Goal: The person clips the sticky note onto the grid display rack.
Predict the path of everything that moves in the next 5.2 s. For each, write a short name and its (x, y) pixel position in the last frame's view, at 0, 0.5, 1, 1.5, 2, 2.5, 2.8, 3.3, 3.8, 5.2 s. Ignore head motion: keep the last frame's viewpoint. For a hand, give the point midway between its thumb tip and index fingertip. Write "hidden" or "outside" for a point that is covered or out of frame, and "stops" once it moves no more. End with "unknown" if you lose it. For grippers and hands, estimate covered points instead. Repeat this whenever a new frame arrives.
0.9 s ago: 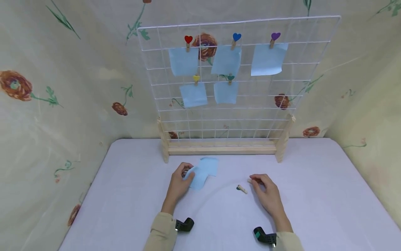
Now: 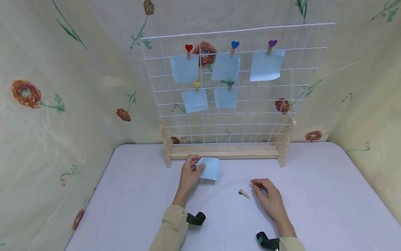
light blue sticky note: (209, 169) (216, 160) (218, 153) (222, 148) (224, 146) (227, 142) (231, 141) (236, 137) (243, 133) (251, 115)
wooden clip with teal heart: (254, 185) (256, 187) (257, 188) (264, 185) (265, 186) (259, 181) (260, 179) (265, 168) (274, 140) (272, 108)
left hand: (210, 159) (216, 152) (218, 147) (219, 147) (223, 144) (225, 142) (229, 142) (233, 140) (240, 136) (249, 121)
right hand: (256, 179) (256, 180) (257, 182) (260, 177) (263, 177) (261, 175) (263, 173) (268, 162) (276, 137) (275, 108)

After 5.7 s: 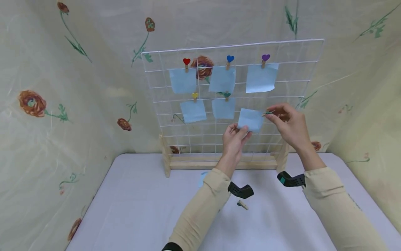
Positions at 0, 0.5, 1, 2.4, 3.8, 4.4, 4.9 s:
light blue sticky note: (251, 120) (252, 115) (253, 113) (255, 110) stops
wooden clip with teal heart: (267, 113) (268, 109) (267, 104) (263, 98) stops
left hand: (248, 126) (251, 122) (252, 119) (254, 117) stops
right hand: (271, 113) (272, 110) (272, 105) (268, 99) (266, 98) stops

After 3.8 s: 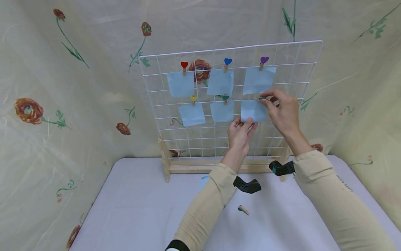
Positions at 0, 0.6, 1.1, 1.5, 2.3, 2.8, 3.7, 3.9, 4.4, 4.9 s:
left hand: (253, 118) (253, 118) (253, 118) (253, 119) (250, 124) (244, 126) (224, 145) (221, 149) (219, 159) (216, 167)
right hand: (265, 99) (263, 100) (263, 100) (265, 100) (272, 100) (271, 112) (265, 138) (263, 141) (260, 150) (258, 159)

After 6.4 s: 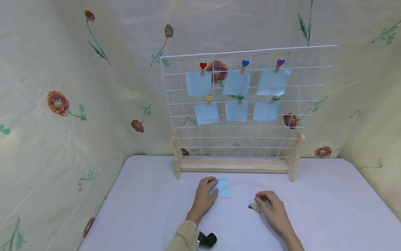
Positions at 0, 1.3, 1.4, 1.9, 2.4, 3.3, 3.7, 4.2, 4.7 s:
light blue sticky note: (221, 188) (220, 182) (219, 181) (213, 173) (210, 163) (207, 152) (207, 150) (206, 149) (204, 148)
wooden clip with dark green heart: (254, 208) (256, 203) (258, 199) (261, 200) stops
left hand: (224, 180) (215, 176) (214, 174) (211, 169) (210, 163) (208, 155) (208, 153) (208, 151) (207, 150)

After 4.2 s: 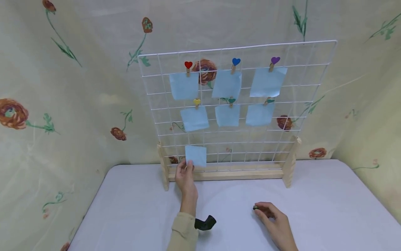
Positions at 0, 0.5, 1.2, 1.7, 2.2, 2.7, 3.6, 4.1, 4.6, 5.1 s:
wooden clip with dark green heart: (258, 208) (259, 208) (259, 204) (251, 193) (238, 179) (224, 171) (214, 160) (208, 152) (205, 147) (203, 144)
right hand: (258, 201) (261, 201) (263, 197) (256, 187) (240, 174) (228, 167) (218, 156) (213, 150) (210, 145) (208, 142)

